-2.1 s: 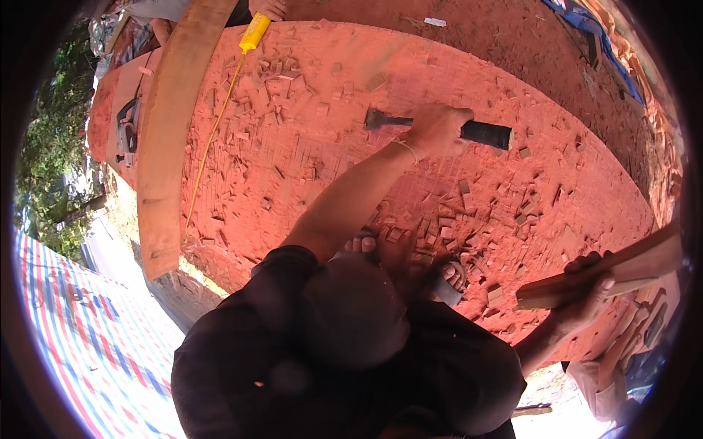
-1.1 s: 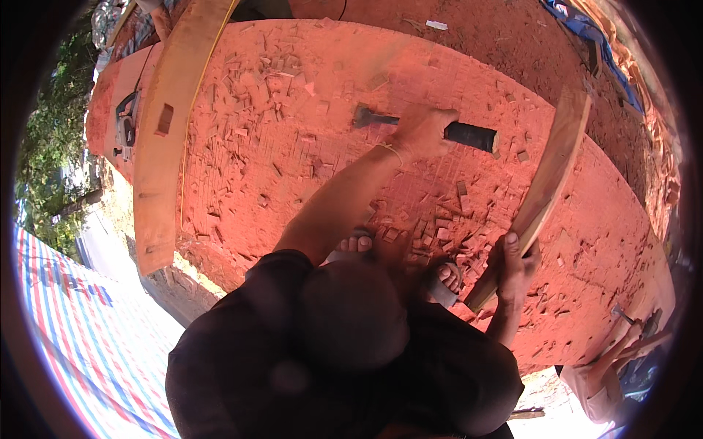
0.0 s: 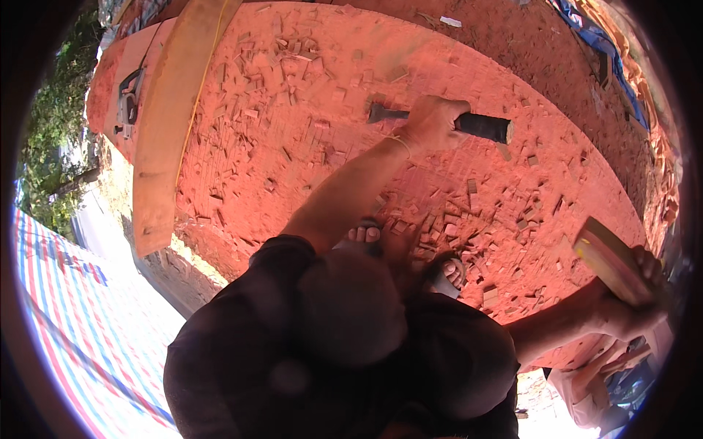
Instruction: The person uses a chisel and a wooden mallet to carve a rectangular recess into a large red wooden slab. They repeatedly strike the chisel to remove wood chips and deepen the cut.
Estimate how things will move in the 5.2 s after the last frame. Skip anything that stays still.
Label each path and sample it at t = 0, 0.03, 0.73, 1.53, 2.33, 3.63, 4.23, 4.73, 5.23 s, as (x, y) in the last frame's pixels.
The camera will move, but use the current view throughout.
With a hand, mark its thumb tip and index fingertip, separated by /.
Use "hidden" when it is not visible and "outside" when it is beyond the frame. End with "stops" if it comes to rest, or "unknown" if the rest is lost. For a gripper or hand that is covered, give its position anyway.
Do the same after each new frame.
chisel with black-wrapped handle: (448, 121) (447, 121) (437, 123) (434, 114) (425, 111) (440, 119) (442, 125) (439, 130) (396, 126)
wooden club mallet: (632, 280) (611, 268) (492, 181) (620, 278) (494, 160) (618, 284) (618, 266) (619, 273) (531, 183)
left hand: (460, 129)/(457, 122) (460, 130)/(456, 123) (456, 128)/(452, 121) (450, 124)/(446, 113) (446, 126)/(444, 115) (455, 127)/(450, 117) (453, 137)/(452, 127) (449, 140)/(448, 130) (403, 137)/(400, 124)
right hand: (658, 286)/(649, 242) (649, 275)/(639, 230) (469, 230)/(478, 226) (637, 292)/(631, 247) (477, 201)/(486, 195) (653, 301)/(650, 259) (656, 266)/(642, 227) (643, 274)/(631, 243) (500, 233)/(499, 234)

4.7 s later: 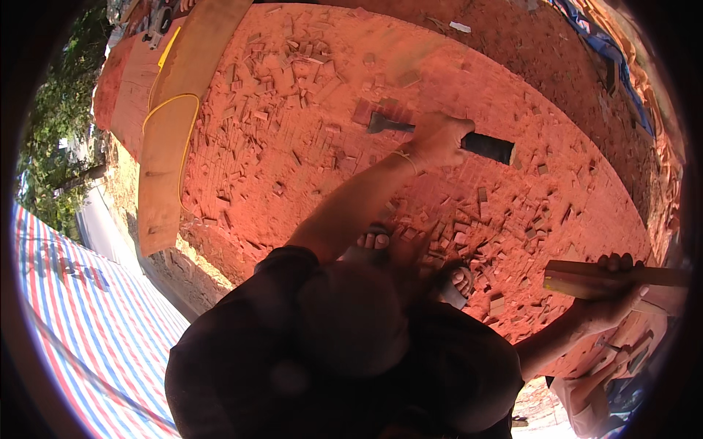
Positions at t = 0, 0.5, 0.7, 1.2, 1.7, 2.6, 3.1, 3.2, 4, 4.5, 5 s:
chisel with black-wrapped handle: (450, 137) (408, 132) (437, 145) (430, 135) (434, 138) (431, 139) (425, 147) (433, 141) (438, 116) (429, 126) (432, 104)
wooden club mallet: (626, 283) (542, 192) (612, 254) (516, 179) (507, 178) (613, 285) (584, 208) (596, 232) (611, 253) (585, 209) (583, 182)
left hand: (460, 147)/(460, 138) (415, 144)/(413, 130) (448, 157)/(447, 144) (446, 147)/(441, 135) (447, 149)/(442, 138) (443, 152)/(439, 140) (437, 160)/(434, 149) (445, 155)/(443, 145) (450, 127)/(450, 116) (441, 138)/(438, 130) (447, 108)/(441, 102)
right hand: (649, 285)/(638, 253) (510, 243)/(509, 243) (599, 269)/(590, 247) (487, 223)/(495, 220) (483, 222)/(496, 216) (643, 291)/(633, 255) (543, 237)/(541, 224) (572, 247)/(567, 230) (630, 258)/(613, 221) (556, 232)/(549, 224) (539, 176)/(542, 168)

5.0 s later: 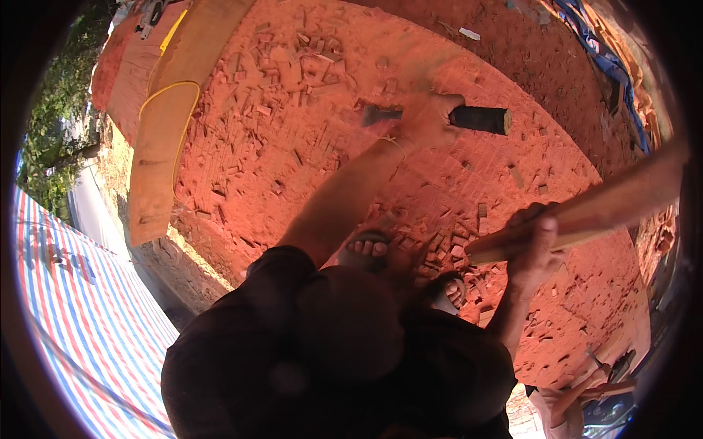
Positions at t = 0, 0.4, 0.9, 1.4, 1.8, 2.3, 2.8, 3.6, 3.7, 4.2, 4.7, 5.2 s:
chisel with black-wrapped handle: (444, 116) (442, 119) (440, 121) (433, 127) (427, 128) (423, 119) (416, 113) (418, 125) (417, 125) (416, 135) (418, 154) (409, 152)
wooden club mallet: (588, 216) (628, 270) (615, 278) (599, 269) (522, 197) (595, 270) (486, 158) (607, 265) (615, 270) (541, 220) (608, 303) (598, 268)
left hand: (458, 122)/(452, 115) (455, 129)/(451, 120) (454, 131)/(450, 123) (446, 135)/(444, 129) (437, 137)/(439, 130) (443, 124)/(436, 118) (436, 121)/(428, 115) (431, 133)/(428, 125) (432, 133)/(429, 124) (431, 141)/(428, 134) (436, 165)/(430, 154) (428, 160)/(417, 152)
right hand: (547, 206)/(549, 196) (668, 277)/(655, 235) (642, 276)/(628, 245) (607, 270)/(593, 244) (497, 230)/(496, 230) (583, 279)/(571, 257) (490, 205)/(498, 201) (577, 253)/(564, 230) (642, 288)/(630, 223) (506, 247)/(505, 248) (632, 327)/(629, 268) (592, 285)/(583, 251)

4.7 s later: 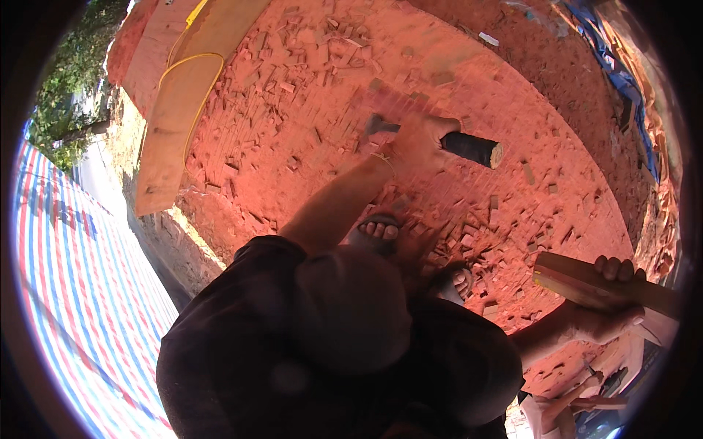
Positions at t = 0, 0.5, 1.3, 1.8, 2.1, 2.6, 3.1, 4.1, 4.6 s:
chisel with black-wrapped handle: (437, 139) (429, 136) (429, 131) (424, 132) (420, 134) (417, 125) (415, 130) (410, 124) (399, 134)
wooden club mallet: (615, 292) (605, 260) (583, 223) (595, 256) (569, 194) (526, 170) (491, 187) (576, 232) (615, 249)
left hand: (454, 152)/(448, 141) (447, 146)/(437, 137) (443, 140)/(436, 131) (439, 144)/(433, 135) (435, 143)/(430, 130) (431, 138)/(428, 129) (425, 143)/(424, 135) (422, 137)/(417, 126) (414, 145)/(409, 133)
right hand: (639, 315)/(635, 259) (600, 273)/(591, 244) (545, 209)/(544, 194) (618, 251)/(600, 210) (529, 249)/(523, 236) (494, 218)/(500, 217) (471, 218)/(476, 223) (600, 249)/(581, 187) (651, 272)/(637, 216)

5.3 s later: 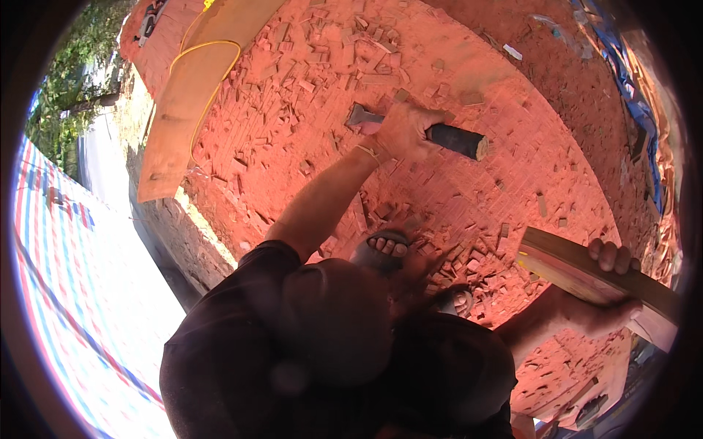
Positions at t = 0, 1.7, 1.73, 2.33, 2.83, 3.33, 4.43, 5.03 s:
chisel with black-wrapped handle: (423, 130) (396, 119) (392, 122) (387, 121) (386, 124) (381, 118) (359, 69) (572, 215)
wooden club mallet: (601, 280) (457, 150) (453, 159) (562, 196) (569, 227) (574, 244) (504, 247) (526, 279)
left hand: (433, 141)/(436, 129) (407, 138)/(408, 119) (406, 139)/(408, 119) (397, 136)/(397, 124) (395, 141)/(401, 129) (386, 131)/(391, 119) (374, 75)/(359, 73) (573, 226)/(577, 217)
right hand: (648, 299)/(637, 246) (508, 220)/(517, 193) (486, 215)/(498, 197) (496, 230)/(503, 199) (478, 242)/(487, 204) (524, 236)/(528, 192) (479, 290)/(488, 284) (495, 306)/(499, 301)

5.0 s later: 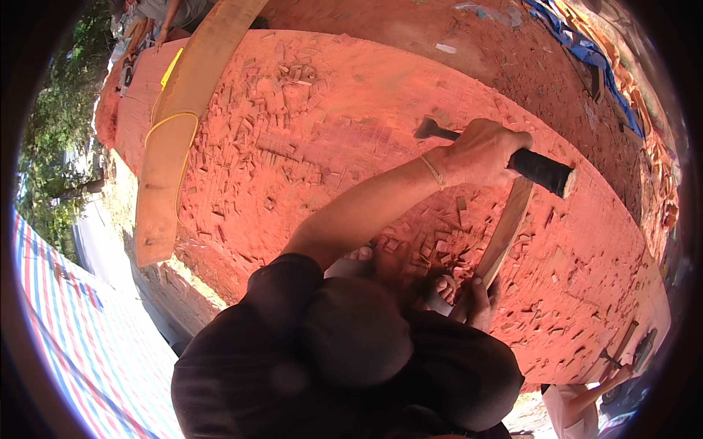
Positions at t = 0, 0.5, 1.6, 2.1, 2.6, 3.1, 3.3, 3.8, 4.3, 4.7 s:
chisel with black-wrapped handle: (506, 155) (468, 150) (475, 138) (474, 142) (462, 139) (462, 137) (459, 129) (458, 130) (459, 129) (449, 130)
wooden club mallet: (500, 241) (485, 240) (559, 206) (533, 209) (514, 204) (606, 275) (535, 183) (512, 189) (547, 188) (637, 254)
left hand: (513, 164)/(512, 154) (477, 162)/(477, 155) (489, 147)/(486, 137) (486, 152)/(484, 144) (479, 150)/(474, 142) (476, 144)/(470, 137) (474, 133)/(469, 128) (471, 135)/(470, 130) (470, 134)/(468, 128) (461, 137)/(461, 130)
right hand: (476, 278)/(482, 273) (462, 281)/(458, 272) (517, 262)/(529, 256) (496, 253)/(507, 249) (482, 245)/(493, 236) (603, 254)/(599, 246) (502, 239)/(513, 231) (486, 224)/(494, 224) (517, 218)/(523, 216) (586, 229)/(583, 228)

